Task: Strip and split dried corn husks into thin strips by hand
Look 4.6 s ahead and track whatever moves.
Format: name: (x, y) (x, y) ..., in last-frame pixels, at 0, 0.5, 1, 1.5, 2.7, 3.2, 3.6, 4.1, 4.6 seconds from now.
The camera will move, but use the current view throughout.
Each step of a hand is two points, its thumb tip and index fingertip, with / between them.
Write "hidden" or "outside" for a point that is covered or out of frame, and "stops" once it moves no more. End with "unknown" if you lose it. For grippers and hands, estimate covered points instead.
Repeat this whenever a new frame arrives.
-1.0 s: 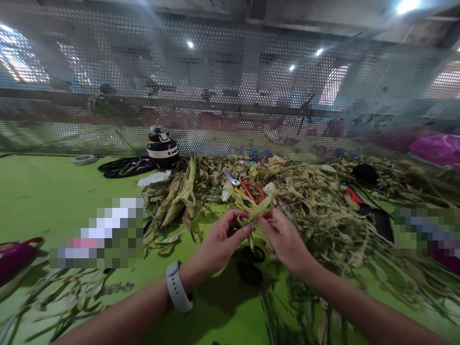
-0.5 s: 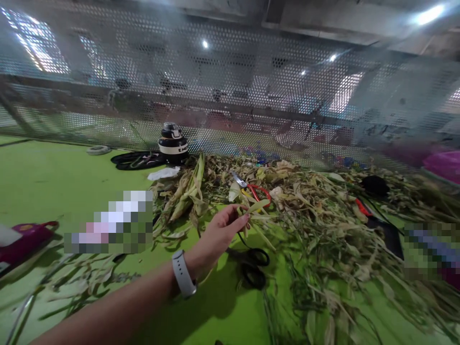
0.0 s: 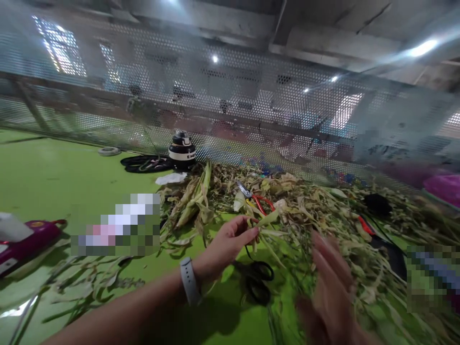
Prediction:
knotted pale green corn husk strips: (262, 227) (261, 227) (273, 238) (271, 238) (270, 250) (268, 268) (282, 290) (290, 301) (272, 255)
left hand: (263, 228)/(263, 227) (260, 224)/(257, 229) (270, 247)/(277, 240) (267, 238)/(263, 236) (276, 257)/(270, 256) (278, 270)/(278, 272) (287, 296)/(280, 305) (297, 325)/(304, 327) (278, 259)/(278, 265)
right hand: (287, 260)/(286, 239) (275, 253)/(274, 231) (284, 238)/(279, 240) (293, 239)/(285, 223) (276, 246)/(277, 251) (274, 251)/(277, 262) (270, 251)/(273, 260) (272, 243)/(273, 251) (293, 231)/(280, 242)

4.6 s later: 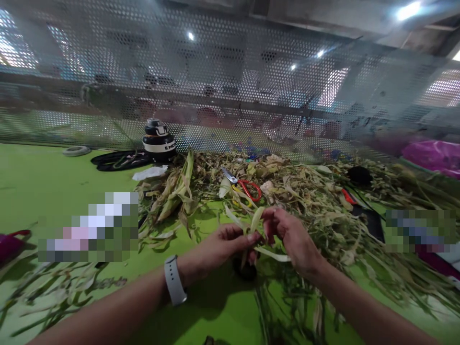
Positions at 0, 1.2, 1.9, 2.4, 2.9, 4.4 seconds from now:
knotted pale green corn husk strips: (254, 236) (240, 217) (244, 217) (253, 242) (255, 261) (251, 234)
left hand: (259, 238)/(261, 244) (244, 214)/(242, 205) (247, 218)/(242, 226) (261, 244)/(258, 255) (267, 275)/(256, 277) (253, 240)/(260, 231)
right hand: (274, 210)/(262, 222) (242, 249)/(247, 263) (257, 216)/(266, 236) (258, 219)/(255, 231) (246, 250)/(241, 248) (254, 225)/(269, 242)

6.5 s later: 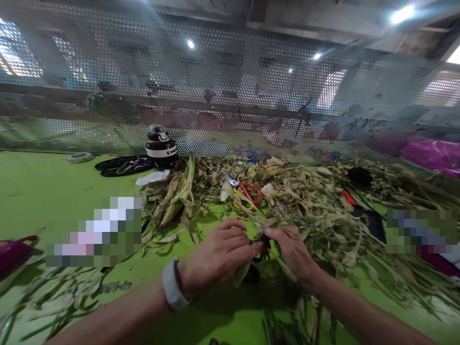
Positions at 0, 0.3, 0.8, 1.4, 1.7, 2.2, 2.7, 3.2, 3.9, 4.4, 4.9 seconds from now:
knotted pale green corn husk strips: (261, 241) (265, 235) (257, 230) (247, 220) (238, 210) (238, 213) (239, 214) (240, 218) (252, 221) stops
left hand: (251, 254)/(268, 249) (251, 245)/(257, 213) (259, 234)/(258, 222) (251, 224)/(251, 225) (240, 212)/(243, 215) (245, 218)/(242, 218) (246, 218)/(244, 217) (248, 221)/(246, 225) (258, 234)/(253, 228) (252, 229)/(247, 231) (252, 236)/(254, 241)
right hand: (264, 230)/(269, 242) (265, 226)/(265, 236) (256, 229)/(254, 234) (254, 225)/(260, 242) (274, 211)/(275, 228) (248, 247)/(248, 248) (248, 250)/(247, 254) (257, 239)/(244, 232) (262, 224)/(259, 217) (258, 236)/(252, 233) (258, 230)/(256, 232)

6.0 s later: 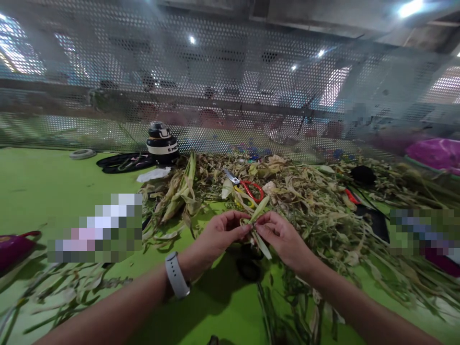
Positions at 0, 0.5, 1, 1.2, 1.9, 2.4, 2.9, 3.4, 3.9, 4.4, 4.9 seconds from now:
knotted pale green corn husk strips: (254, 222) (255, 224) (253, 216) (252, 219) (254, 217) (248, 213) (246, 216) (250, 218) (250, 220) (253, 219) (254, 228)
left hand: (254, 228)/(252, 219) (254, 226)/(253, 218) (250, 222)/(250, 214) (249, 221)/(250, 214) (253, 224)/(252, 217) (248, 216)/(242, 214) (250, 221)/(243, 216) (249, 228)/(250, 215) (248, 228)/(255, 218) (247, 229)/(258, 219) (253, 239)/(259, 225)

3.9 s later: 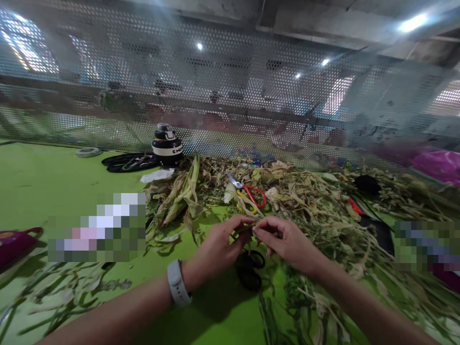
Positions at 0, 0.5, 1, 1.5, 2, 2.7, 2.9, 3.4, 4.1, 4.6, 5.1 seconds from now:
knotted pale green corn husk strips: (253, 226) (256, 226) (257, 235) (256, 244) (260, 256) (254, 228) (249, 221) (243, 221) (241, 213) (247, 221) (243, 222)
left hand: (250, 234)/(258, 225) (250, 236)/(262, 226) (256, 247)/(262, 233) (261, 248)/(262, 248) (270, 265)/(262, 279) (258, 234)/(256, 239) (256, 230)/(251, 229) (252, 225)/(244, 233) (249, 218)/(251, 217) (255, 227)/(258, 232) (251, 220)/(246, 215)
right hand: (255, 233)/(255, 236) (257, 230)/(261, 220) (257, 226)/(263, 238) (257, 226)/(260, 234) (257, 222)/(261, 230) (272, 210)/(280, 230) (254, 232)/(267, 249) (250, 239)/(263, 250) (255, 232)/(259, 236) (250, 241)/(253, 252) (241, 255)/(253, 268)

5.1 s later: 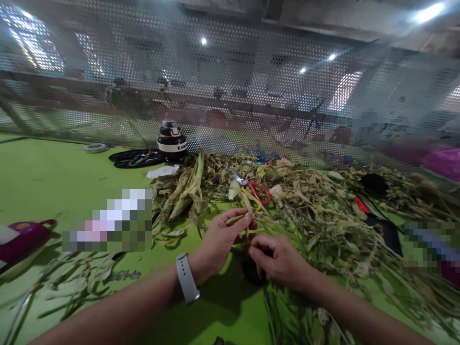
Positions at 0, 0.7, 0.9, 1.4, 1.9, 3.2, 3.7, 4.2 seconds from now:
knotted pale green corn husk strips: (249, 218) (259, 226) (261, 239) (257, 254) (261, 253) (258, 242) (258, 222) (249, 217)
left hand: (256, 216)/(252, 212) (261, 228)/(260, 225) (265, 238)/(263, 240) (264, 272)/(261, 269) (269, 256)/(269, 265) (267, 242)/(265, 247) (259, 221)/(261, 231) (257, 217)/(255, 221)
right hand: (246, 251)/(258, 264) (265, 222)/(269, 248) (265, 219)/(275, 240) (253, 249)/(259, 252) (257, 232)/(272, 247) (263, 220)/(274, 238) (273, 206)/(276, 230) (255, 235)/(268, 251)

